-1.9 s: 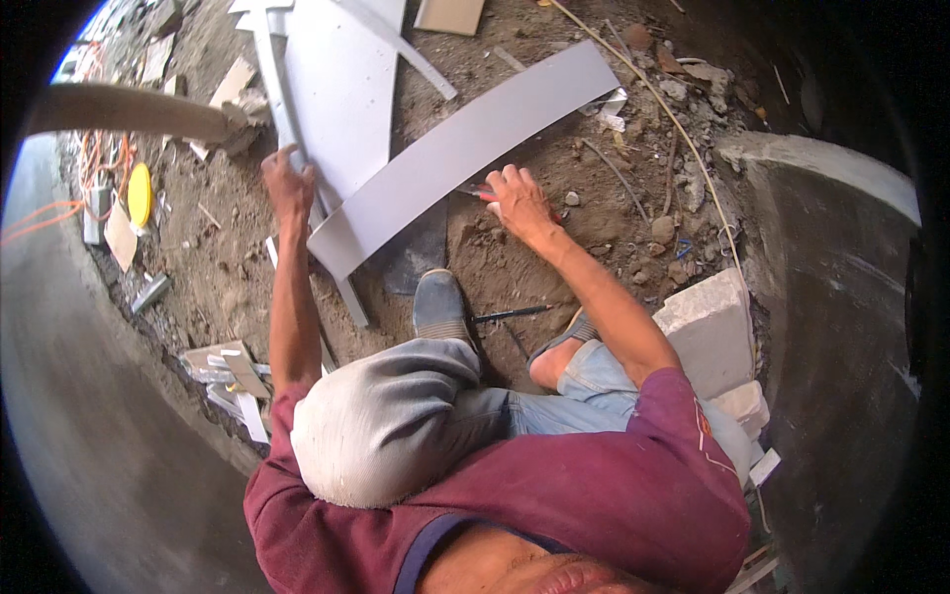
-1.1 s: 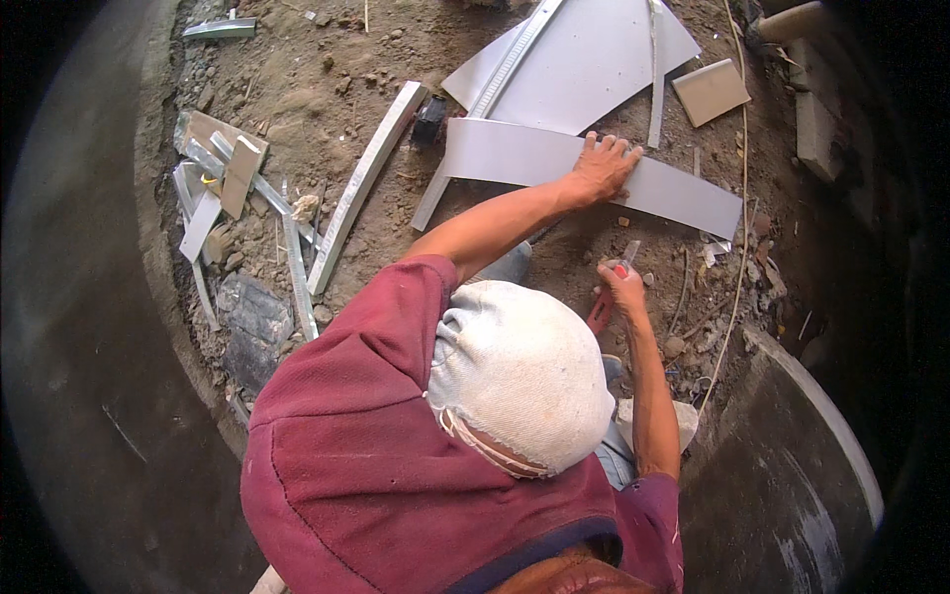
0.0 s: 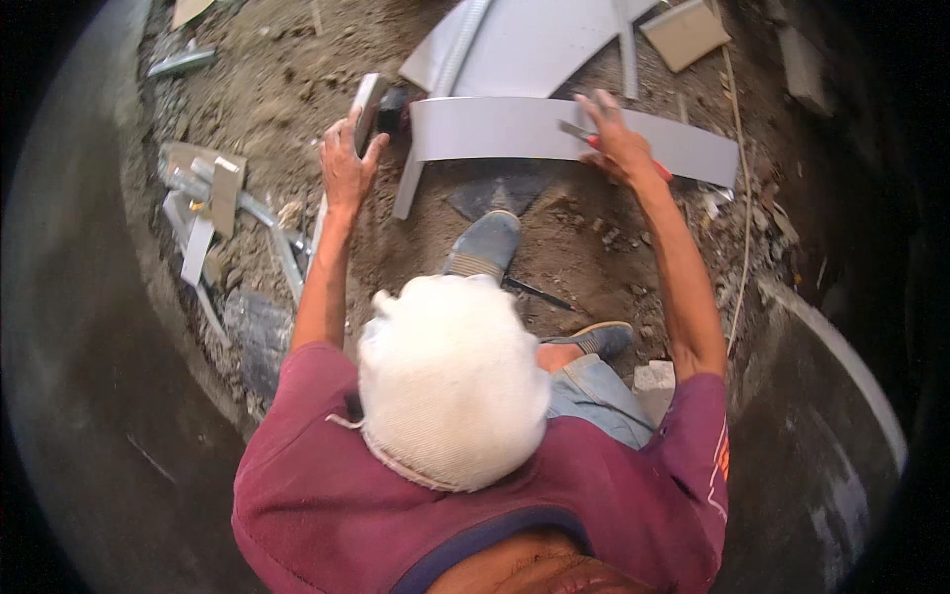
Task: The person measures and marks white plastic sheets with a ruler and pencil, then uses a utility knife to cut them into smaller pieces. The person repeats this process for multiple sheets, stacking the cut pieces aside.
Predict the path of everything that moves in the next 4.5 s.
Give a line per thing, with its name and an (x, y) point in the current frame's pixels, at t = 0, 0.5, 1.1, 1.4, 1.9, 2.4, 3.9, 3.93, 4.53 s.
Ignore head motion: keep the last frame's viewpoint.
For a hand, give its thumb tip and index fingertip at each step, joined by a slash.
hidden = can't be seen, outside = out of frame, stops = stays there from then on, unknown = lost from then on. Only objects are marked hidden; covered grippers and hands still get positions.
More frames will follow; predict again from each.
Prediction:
long white plastic strip: (572, 131) (585, 131) (592, 138) (592, 138) (592, 138) (592, 138) (592, 138) (592, 138) (611, 127)
red utility knife: (601, 144) (615, 155) (565, 195) (626, 196) (552, 231) (576, 222) (708, 192) (722, 196) (627, 190)
red and black tape measure: (392, 110) (350, 108) (535, 182) (472, 146) (518, 193) (553, 193) (492, 113) (475, 115) (446, 147)
left hand: (381, 140)/(356, 112) (338, 103)/(345, 89) (531, 207)/(543, 147) (488, 157)/(502, 116) (520, 210)/(543, 184) (564, 202)/(563, 143) (502, 132)/(522, 105) (479, 129)/(498, 106) (447, 138)/(452, 129)
right hand: (591, 153)/(579, 99) (573, 159)/(573, 112) (520, 160)/(524, 154) (590, 142)/(592, 149) (534, 187)/(535, 181) (563, 153)/(557, 157) (671, 138)/(664, 141) (701, 140)/(694, 144) (644, 149)/(641, 163)

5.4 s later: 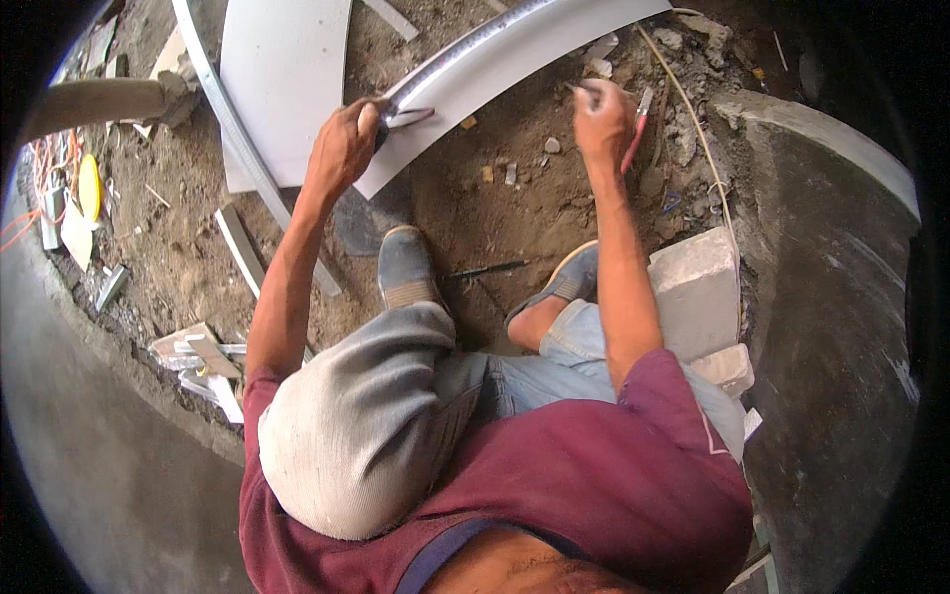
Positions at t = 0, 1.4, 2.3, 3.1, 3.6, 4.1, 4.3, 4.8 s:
red and black tape measure: (377, 122) (391, 109) (319, 186) (320, 185) (321, 184) (320, 185) (321, 184) (333, 204)
black pencil: (583, 89) (557, 12) (373, 78) (352, 99) (354, 96) (353, 97) (356, 97) (443, 51)
left hand: (373, 106)/(381, 106) (389, 105)/(392, 98) (320, 187)/(322, 166) (318, 183)/(320, 168) (317, 183)/(321, 168) (317, 183)/(322, 168) (317, 182)/(321, 169) (324, 202)/(330, 181)
right hand: (574, 96)/(589, 85) (531, 10)/(556, 26) (344, 102)/(349, 100) (341, 136)/(338, 130) (343, 136)/(343, 130) (341, 137)/(342, 131) (343, 136)/(343, 130) (383, 89)/(381, 82)

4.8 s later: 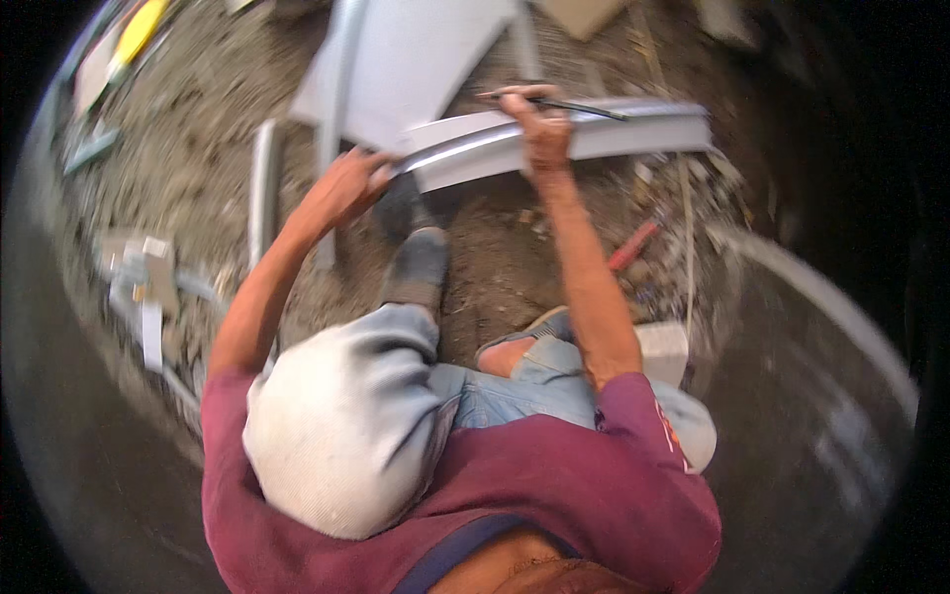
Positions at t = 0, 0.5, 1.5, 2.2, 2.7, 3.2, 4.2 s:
long white plastic strip: (572, 134) (572, 134) (572, 134) (572, 134) (572, 134) (554, 132) (760, 6)
red and black tape measure: (386, 178) (394, 203) (389, 202) (387, 201) (387, 201) (390, 241) hidden
black pencil: (557, 104) (543, 142) (466, 146) (464, 146) (465, 146) (506, 88) hidden
left hand: (382, 171)/(391, 156) (387, 200)/(402, 185) (390, 195)/(401, 186) (390, 195)/(403, 187) (388, 196)/(401, 188) (394, 251)/(404, 219) (345, 313)/(347, 286)
right hand: (493, 105)/(494, 99) (499, 137)/(506, 133) (443, 169)/(441, 163) (442, 169)/(440, 163) (443, 170)/(440, 163) (523, 104)/(520, 86) unknown

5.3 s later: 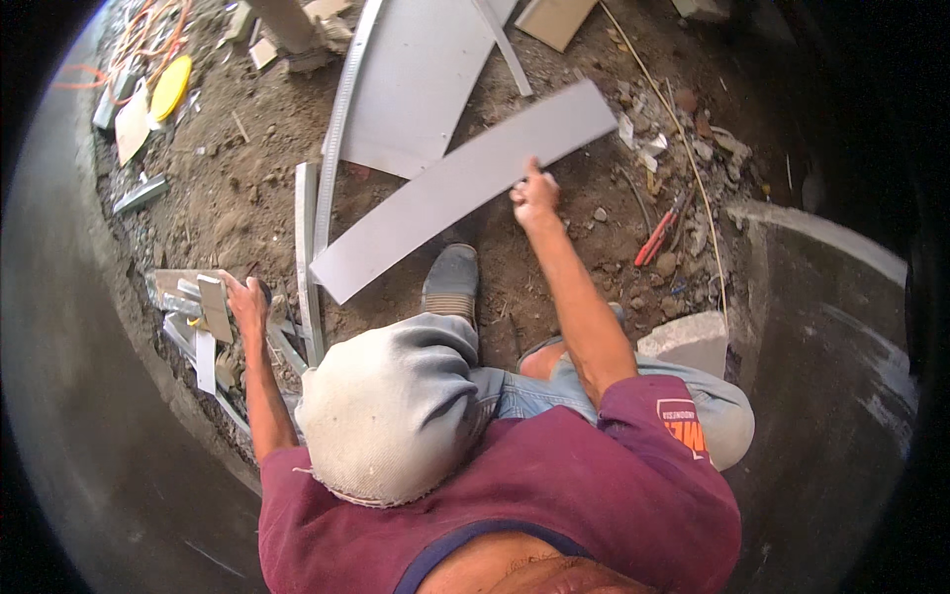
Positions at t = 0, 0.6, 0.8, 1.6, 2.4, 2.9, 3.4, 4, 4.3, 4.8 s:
long white plastic strip: (463, 180) (387, 189) (387, 179) (351, 182) (397, 130) stops
black pencil: (531, 178) (440, 200) (467, 191) hidden hidden hidden hidden hidden hidden hidden
long metal channel straightedge: (338, 119) (351, 71) (327, 44) (401, 67) (454, 54) (466, 53) (474, 40) (481, 45) stops
left hand: (249, 276)/(224, 268) (330, 141)/(313, 135) (310, 115)/(284, 105) (399, 117)/(391, 119) (452, 104)/(421, 75) (460, 111)/(431, 74) (452, 77)/(410, 69) (443, 88)/(408, 65) (453, 103)/(419, 73) (454, 105)/(421, 74)
right hand: (532, 154)/(532, 171) (425, 184)/(423, 201) (465, 210)/(463, 228) (443, 136)/(459, 106) (522, 203)/(526, 167) (530, 203)/(534, 165) (547, 199)/(547, 172) (534, 200)/(539, 161) stops

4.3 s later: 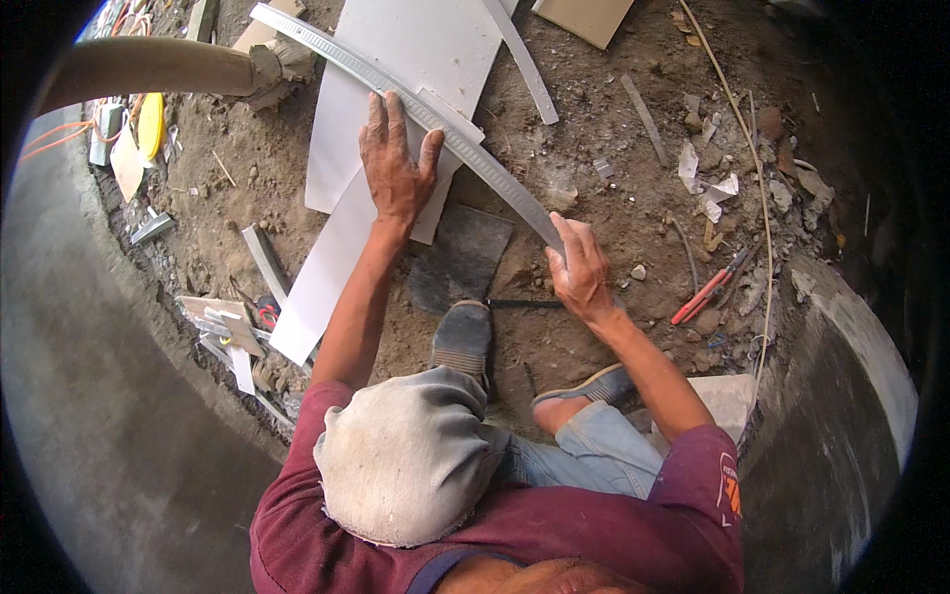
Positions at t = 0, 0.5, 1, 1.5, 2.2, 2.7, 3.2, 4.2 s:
left hand: (442, 133)/(392, 95) (443, 135)/(394, 97) (468, 161)/(390, 97) (468, 159)/(390, 95) (468, 155)/(391, 95) stops

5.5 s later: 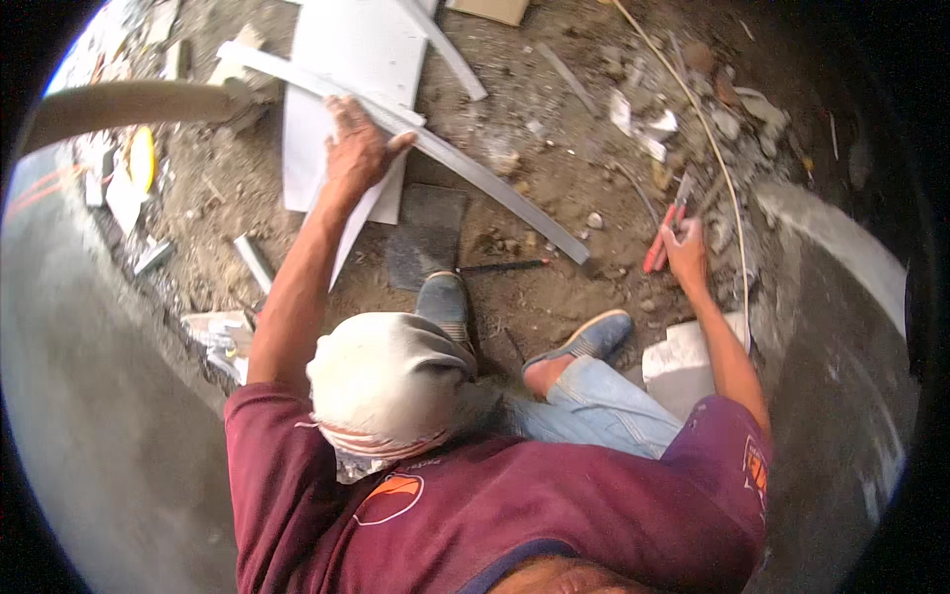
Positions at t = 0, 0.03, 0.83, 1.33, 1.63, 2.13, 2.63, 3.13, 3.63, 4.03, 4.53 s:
red utility knife: (667, 227) (664, 223) (407, 130) (456, 130) (447, 133) (446, 137) stops
long metal channel straightedge: (408, 132) (404, 132) (380, 120) stops
right hand: (658, 222)/(675, 218) (656, 221)/(673, 217) (412, 140)/(412, 115) (453, 162)/(470, 139) (447, 168)/(469, 151) stops

